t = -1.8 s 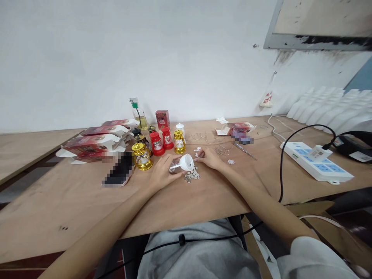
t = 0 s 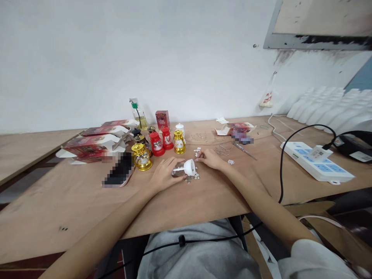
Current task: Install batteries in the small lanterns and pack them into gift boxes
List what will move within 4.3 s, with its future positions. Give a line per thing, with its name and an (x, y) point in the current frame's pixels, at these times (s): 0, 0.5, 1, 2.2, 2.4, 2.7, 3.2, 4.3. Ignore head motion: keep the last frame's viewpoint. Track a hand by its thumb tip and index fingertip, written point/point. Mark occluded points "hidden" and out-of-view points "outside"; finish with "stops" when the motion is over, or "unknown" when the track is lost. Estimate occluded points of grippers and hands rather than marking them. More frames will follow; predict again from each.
small white lantern: (185, 168) (185, 168) (185, 168) (174, 156) (174, 156) (177, 160) (172, 156) (175, 157)
left hand: (186, 176)/(184, 162) (186, 176)/(184, 162) (186, 176)/(185, 162) (178, 163)/(172, 151) (178, 163)/(172, 151) (181, 168)/(176, 153) (178, 163)/(171, 149) (180, 166)/(174, 152)
right hand: (196, 160)/(198, 160) (195, 160)/(197, 160) (195, 160)/(196, 159) (211, 215)/(205, 188) (223, 228)/(209, 218) (209, 191)/(194, 189) (192, 150)/(192, 150) (187, 154)/(187, 154)

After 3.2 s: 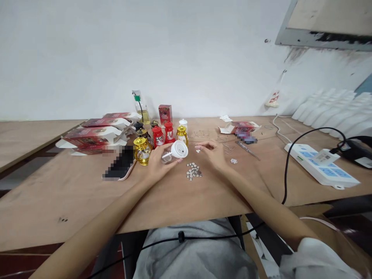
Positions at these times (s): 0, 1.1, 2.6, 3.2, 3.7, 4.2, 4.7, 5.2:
small white lantern: (175, 152) (177, 154) (177, 153) (178, 155) (179, 158) (180, 161) (179, 156) (173, 150)
small white battery cover: (197, 147) (192, 150) (186, 153) (187, 154) (187, 158) hidden hidden hidden
left hand: (181, 160)/(174, 145) (182, 162)/(176, 148) (179, 160)/(175, 147) (177, 159)/(176, 147) (176, 160)/(178, 150) (179, 164)/(181, 153) (178, 160)/(177, 148) (179, 157)/(171, 147)
right hand: (195, 147)/(195, 147) (191, 151)/(191, 151) (191, 153)/(186, 147) (190, 155)/(190, 149) (187, 160)/(191, 157) (187, 164)/(191, 160) (200, 142)/(200, 147) (211, 160)/(216, 153)

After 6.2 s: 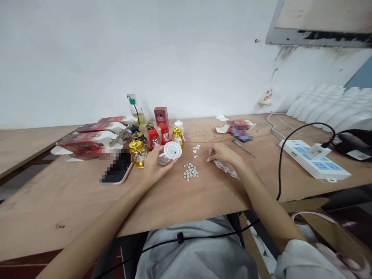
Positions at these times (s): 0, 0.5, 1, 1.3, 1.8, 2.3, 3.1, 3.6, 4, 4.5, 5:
small white lantern: (170, 153) (167, 153) (167, 153) (166, 154) (164, 153) (158, 149) (166, 153) (168, 152) stops
thin wire lantern handle: hidden hidden hidden hidden hidden (202, 130) (182, 155) (187, 150) (187, 150) (188, 149) (190, 152)
left hand: (174, 159)/(169, 147) (173, 159)/(167, 145) (172, 159)/(165, 144) (171, 160)/(162, 140) (172, 159)/(162, 140) (166, 150)/(153, 140) (164, 150)/(164, 147) (166, 150)/(167, 146) (165, 150)/(166, 146) (165, 150)/(167, 147) (168, 152)/(170, 148)
right hand: (208, 160)/(211, 160) (211, 152)/(213, 153) (210, 144)/(210, 144) (193, 139)/(189, 136) (186, 137)/(187, 135) (198, 127)/(200, 123) (186, 146)/(187, 145) (187, 145)/(189, 145) (187, 146)/(188, 146) (187, 145)/(190, 146) (192, 149)/(188, 152)

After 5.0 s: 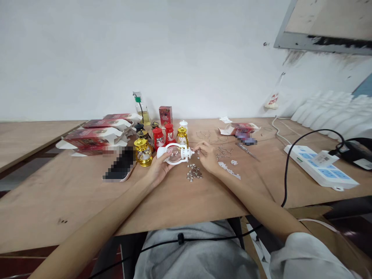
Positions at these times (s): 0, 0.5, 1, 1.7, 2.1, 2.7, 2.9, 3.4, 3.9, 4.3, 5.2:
small white lantern: (174, 153) (178, 157) (178, 156) (182, 162) (182, 161) (182, 161) (181, 159) (180, 158) (181, 159) (182, 161) (179, 152)
left hand: (173, 151)/(174, 148) (179, 155)/(177, 149) (178, 155)/(174, 149) (184, 165)/(174, 156) (184, 166)/(173, 155) (182, 165)/(172, 155) (182, 164)/(172, 154) (181, 160)/(171, 154) (184, 162)/(173, 155) (183, 165)/(173, 156) (180, 160)/(174, 153)
right hand: (197, 149)/(193, 152) (199, 159)/(188, 152) (198, 157)/(189, 152) (190, 163)/(183, 159) (190, 161)/(182, 156) (190, 161)/(182, 150) (193, 159)/(184, 149) (195, 158)/(187, 148) (193, 158)/(190, 149) (191, 161)/(183, 154) (185, 160)/(180, 161)

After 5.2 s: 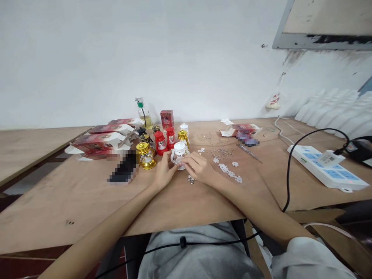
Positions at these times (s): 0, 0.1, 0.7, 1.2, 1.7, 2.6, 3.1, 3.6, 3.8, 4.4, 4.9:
small white lantern: (180, 155) (179, 155) (183, 153) (183, 146) stops
red gift box with white flaps: (99, 143) (99, 143) (100, 139) (98, 135) (136, 137) (168, 146) (156, 146) (172, 137) (171, 140) (170, 136) (168, 133)
left hand: (181, 162)/(176, 155) (181, 164)/(177, 157) (123, 139)/(114, 131) (106, 132)/(105, 136) (144, 141)/(139, 138) (177, 163)/(181, 164) (185, 173)/(195, 183) (183, 167)/(195, 159) (186, 166)/(197, 156) (180, 168)/(194, 151) (183, 162)/(194, 151)
right hand: (185, 162)/(181, 164) (182, 164)/(181, 165) (181, 165)/(183, 167) (178, 171)/(180, 171) (182, 164)/(179, 155) (186, 165)/(182, 154) (183, 165)/(185, 163) (190, 156)/(193, 140) (195, 153)/(190, 144) (192, 153)/(193, 152) (192, 153)/(194, 152)

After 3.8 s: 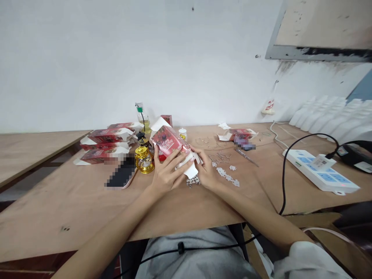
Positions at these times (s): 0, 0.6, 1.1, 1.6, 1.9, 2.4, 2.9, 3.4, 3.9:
red gift box with white flaps: (170, 145) (170, 140) (168, 138) (173, 144) (164, 145) (159, 150) (159, 153) (159, 157) (159, 158)
left hand: (185, 170)/(196, 160) (179, 172)/(193, 155) (182, 165)/(192, 155) (177, 171)/(185, 176) (175, 168)/(184, 177) (179, 164)/(185, 163) (185, 169)/(185, 162) (181, 169)/(182, 164) (182, 170)/(185, 165)
right hand: (193, 157)/(189, 148) (191, 157)/(192, 156) (191, 157)/(193, 156) (185, 171)/(187, 174) (191, 171)/(184, 173) (198, 157)/(187, 147) (187, 170)/(184, 154) (195, 160)/(192, 161) (185, 170)/(187, 164)

